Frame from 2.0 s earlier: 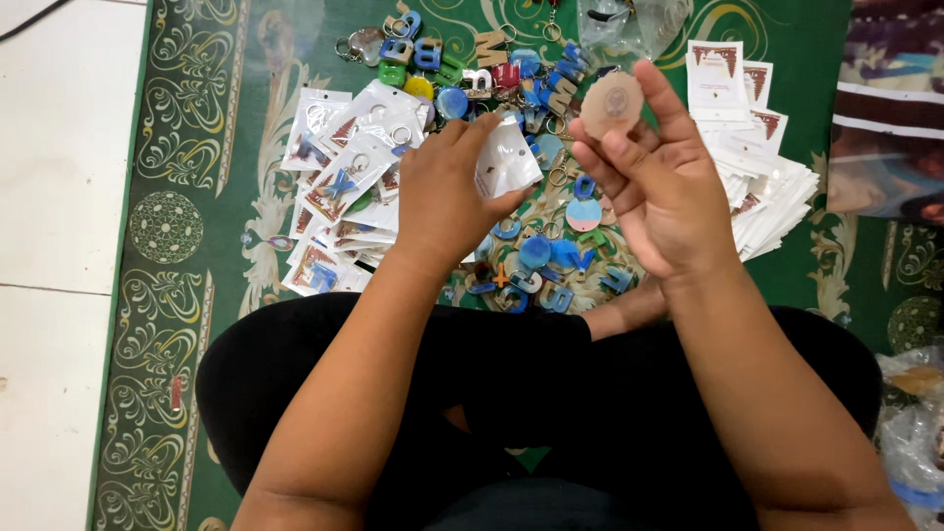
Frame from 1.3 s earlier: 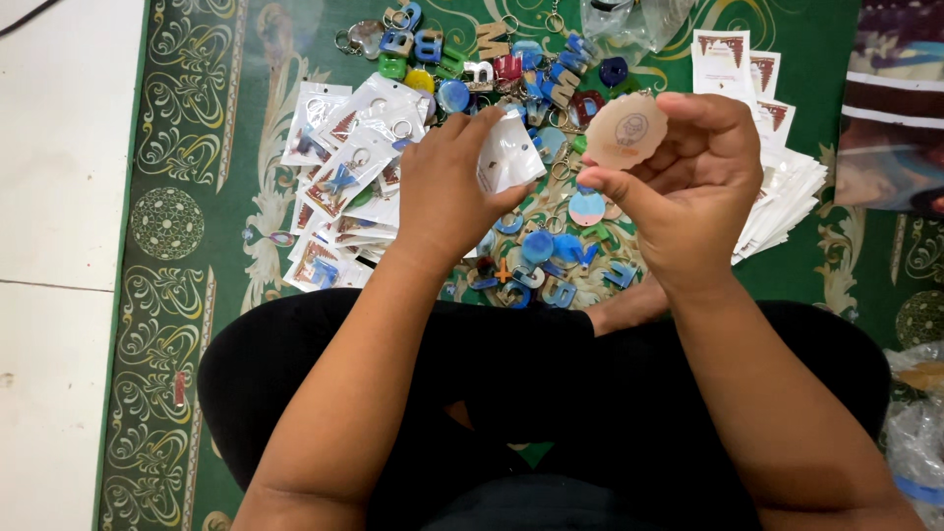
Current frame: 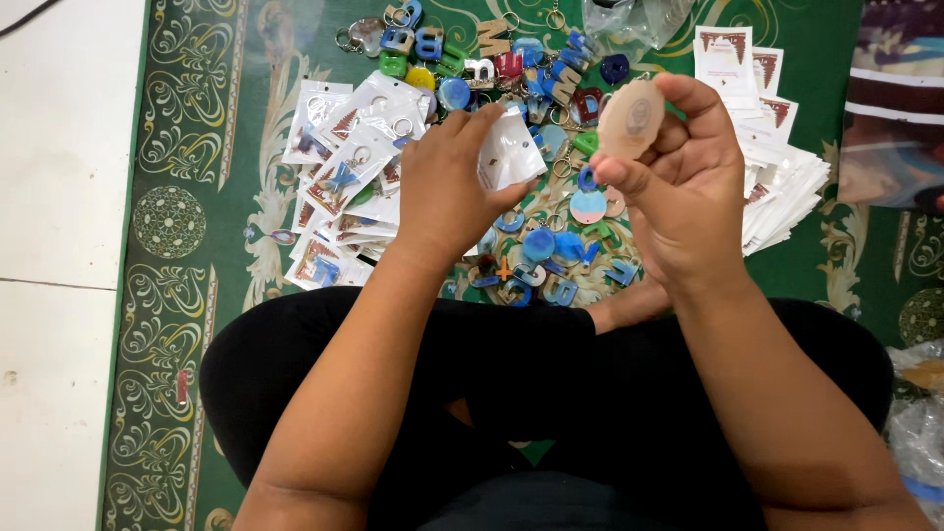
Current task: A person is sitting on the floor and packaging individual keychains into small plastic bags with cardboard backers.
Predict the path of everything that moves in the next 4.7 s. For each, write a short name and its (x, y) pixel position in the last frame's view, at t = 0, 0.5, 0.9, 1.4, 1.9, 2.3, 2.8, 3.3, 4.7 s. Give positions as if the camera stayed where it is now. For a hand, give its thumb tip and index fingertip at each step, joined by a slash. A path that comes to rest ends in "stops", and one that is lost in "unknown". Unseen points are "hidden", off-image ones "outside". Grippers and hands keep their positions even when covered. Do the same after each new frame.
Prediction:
round pale pink resin keychain: (630, 119) (657, 144) (652, 160) (609, 182) (608, 161) (589, 149) (574, 142) (556, 163) (536, 181)
small clear-front white printed pouch: (509, 152) (508, 151) (508, 151) (510, 154) (520, 161) (522, 163) (525, 164) (528, 168) (549, 179)
left hand: (532, 185)/(498, 107) (531, 186)/(499, 108) (529, 186)/(500, 107) (529, 191)/(500, 112) (537, 198)/(513, 119) (540, 200)/(515, 122) (551, 199)/(526, 120) (544, 208)/(529, 124) (560, 235)/(553, 126)
right hand: (600, 169)/(657, 89) (686, 122)/(644, 117) (684, 129)/(595, 73) (618, 161)/(599, 112) (639, 148)/(611, 98) (612, 146)/(621, 101) (602, 133)/(597, 115) (578, 158)/(578, 141) (569, 185)/(546, 176)

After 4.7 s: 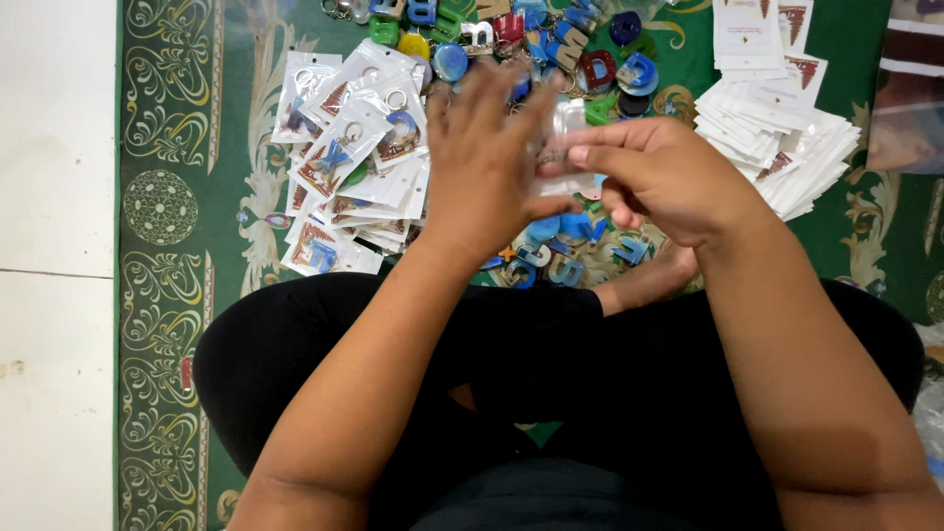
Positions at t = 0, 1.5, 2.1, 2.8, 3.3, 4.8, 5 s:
round pale pink resin keychain: (540, 153) (518, 118) (534, 121) (553, 195) (552, 194) (547, 172) (547, 173)
small clear-front white printed pouch: (555, 150) (555, 111) (566, 95) (553, 156) (553, 153) (548, 134) (547, 135)
left hand: (566, 212)/(558, 90) (502, 110)/(495, 55) (510, 120)/(500, 98) (542, 119)/(550, 114) (544, 110)/(549, 113) (496, 86)/(511, 89) (499, 88)/(508, 91)
right hand: (577, 156)/(551, 148) (619, 121)/(569, 100) (607, 93)/(603, 89) (560, 111)/(560, 117) (558, 113)/(569, 119) (597, 81)/(591, 86) (593, 83)/(590, 94)

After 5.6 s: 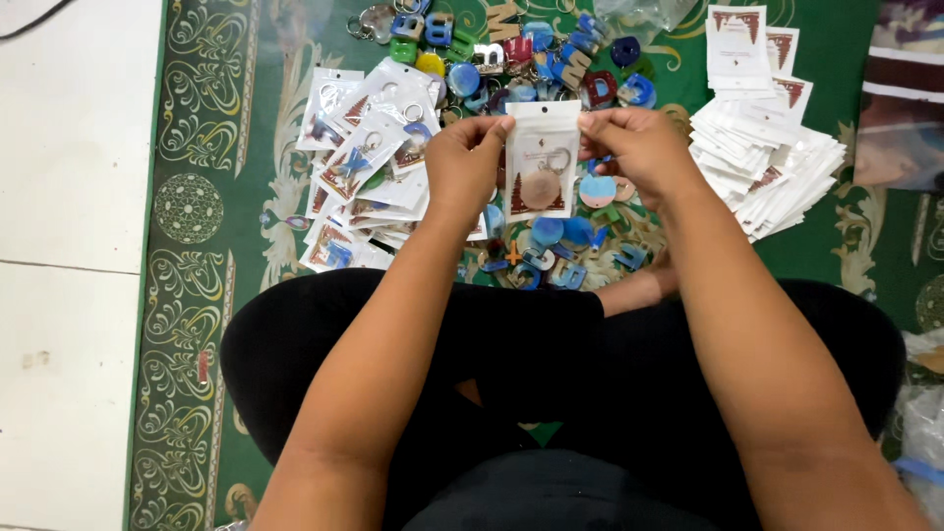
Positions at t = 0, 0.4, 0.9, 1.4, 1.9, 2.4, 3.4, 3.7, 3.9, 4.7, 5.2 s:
round pale pink resin keychain: (538, 189) (536, 186) (541, 186) (542, 199) (545, 185) (495, 150) (415, 149) stops
small clear-front white printed pouch: (541, 161) (537, 158) (543, 158) (541, 170) (545, 155) (485, 125) (404, 120) stops
small clear-front white printed pouch: (737, 46) (737, 46) (737, 46) (737, 46) (737, 46) (737, 46) (719, 56) (724, 70) (708, 0) (546, 98) (529, 118)
left hand: (506, 121)/(509, 125) (500, 116)/(501, 120) (508, 115)/(509, 117) (530, 132)/(519, 135) (522, 112)/(520, 122) (453, 97)/(461, 102) (380, 111)/(353, 105) (405, 95)/(380, 90) (492, 111)/(491, 107) (517, 123)/(524, 125) (575, 149)/(547, 175)
right hand: (584, 120)/(581, 127) (573, 118)/(575, 122) (566, 117)/(565, 121) (541, 132)/(552, 136) (572, 110)/(566, 118) (634, 85)/(636, 116) (671, 103)/(716, 76) (747, 72)/(732, 70) (761, 43)/(749, 24) (592, 121)/(590, 121) (569, 142)/(574, 132)

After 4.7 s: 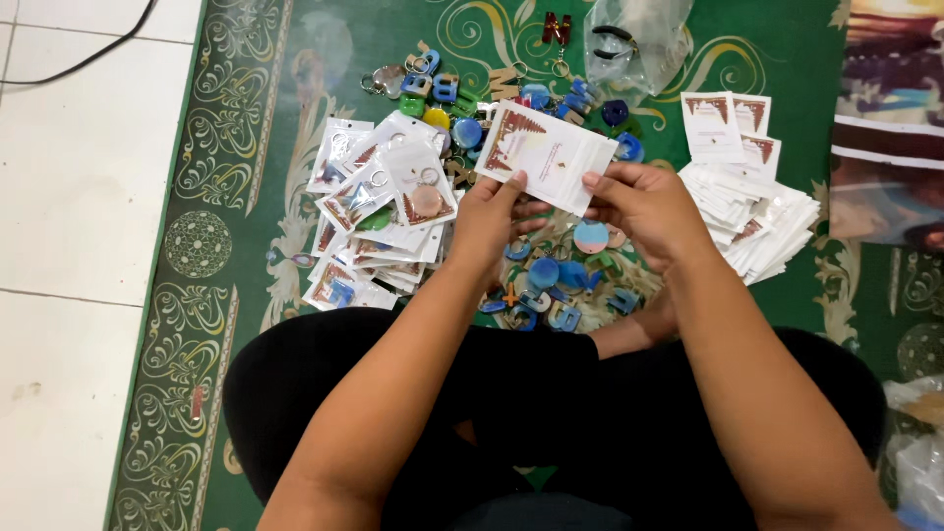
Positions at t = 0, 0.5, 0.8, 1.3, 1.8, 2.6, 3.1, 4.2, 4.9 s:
small clear-front white printed pouch: (546, 158) (530, 175) (529, 181) (554, 178) (549, 202) (527, 193) (525, 172) (547, 221) (496, 166)
left hand: (518, 177)/(524, 178) (573, 204)/(546, 226) (558, 200)/(538, 224) (549, 187)/(553, 213) (535, 199)/(529, 225) (529, 205)/(524, 223) (555, 207)/(534, 221) (558, 257)/(554, 195) (525, 190)/(483, 147)
right hand: (587, 178)/(586, 177) (566, 195)/(570, 186) (556, 209)/(557, 198) (546, 214)/(562, 204) (559, 197)/(566, 187) (548, 218)/(534, 230) (556, 205)/(545, 198) (540, 240)/(550, 242) (626, 168)/(627, 156)

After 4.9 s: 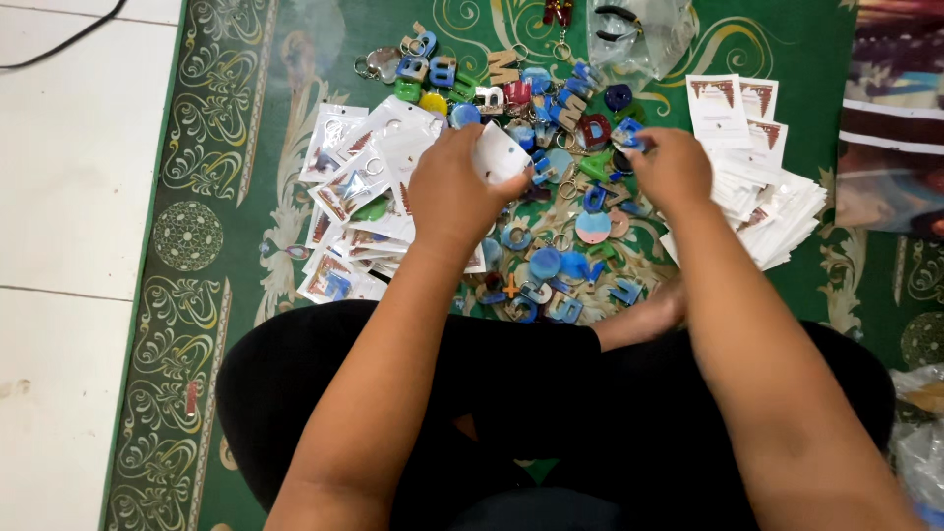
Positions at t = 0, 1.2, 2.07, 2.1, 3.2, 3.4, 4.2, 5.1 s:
small clear-front white printed pouch: (500, 155) (499, 160) (522, 171) (531, 173) (552, 183) (551, 181) (544, 173) (522, 164)
dark red letter D keychain: (593, 130) (617, 102) (623, 165) (620, 170) (600, 157) (597, 157) (594, 149) (576, 123)
left hand: (529, 180)/(485, 135) (526, 179)/(477, 140) (557, 198)/(509, 157) (564, 199)/(515, 159) (594, 200)/(583, 164) (595, 194)/(581, 161) (590, 185)/(576, 158) (551, 190)/(512, 130)
right hand: (630, 158)/(631, 145) (635, 78)/(609, 93) (610, 182)/(600, 146) (609, 192)/(599, 147) (575, 134)/(577, 121) (588, 122)/(576, 115) (571, 165)/(576, 131) (592, 139)/(590, 102)

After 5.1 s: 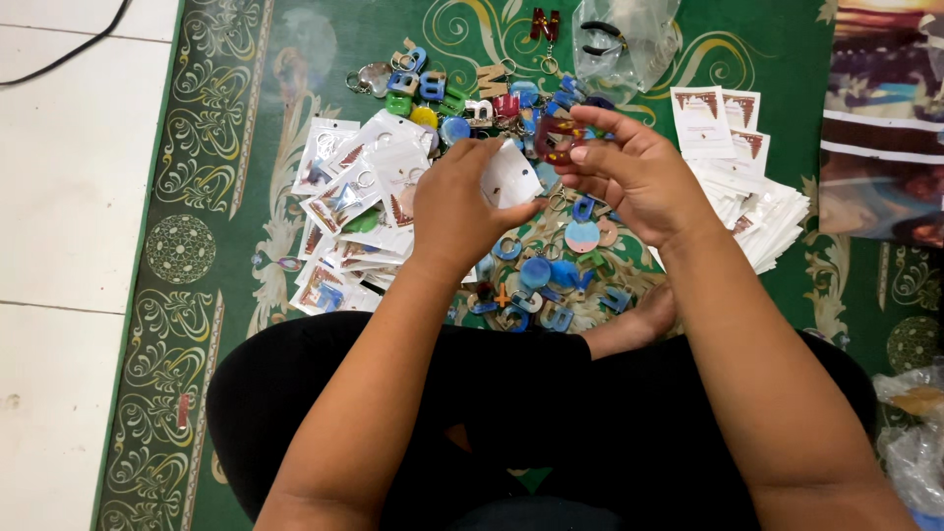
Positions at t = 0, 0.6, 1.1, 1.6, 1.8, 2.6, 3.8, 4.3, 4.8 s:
small clear-front white printed pouch: (509, 178) (528, 196) (529, 197) (534, 197) (535, 197) (530, 154) (551, 142) (534, 203) (537, 202)
dark red letter D keychain: (558, 140) (543, 196) (522, 198) (516, 202) (519, 200) (514, 157) (527, 165) (519, 232) (528, 231)
left hand: (538, 203)/(498, 146) (543, 231)/(525, 161) (549, 236)/(534, 163) (544, 234)/(531, 160) (546, 233)/(535, 159) (460, 133)/(462, 132) (518, 165)/(499, 144) (533, 165)/(532, 156) (535, 160)/(526, 166)
right hand: (576, 154)/(574, 117) (564, 206)/(554, 168) (546, 206)/(550, 188) (550, 200)/(529, 193) (540, 204)/(531, 191) (580, 161)/(550, 146) (581, 136)/(586, 124) (542, 181)/(551, 175) (541, 171)/(559, 172)

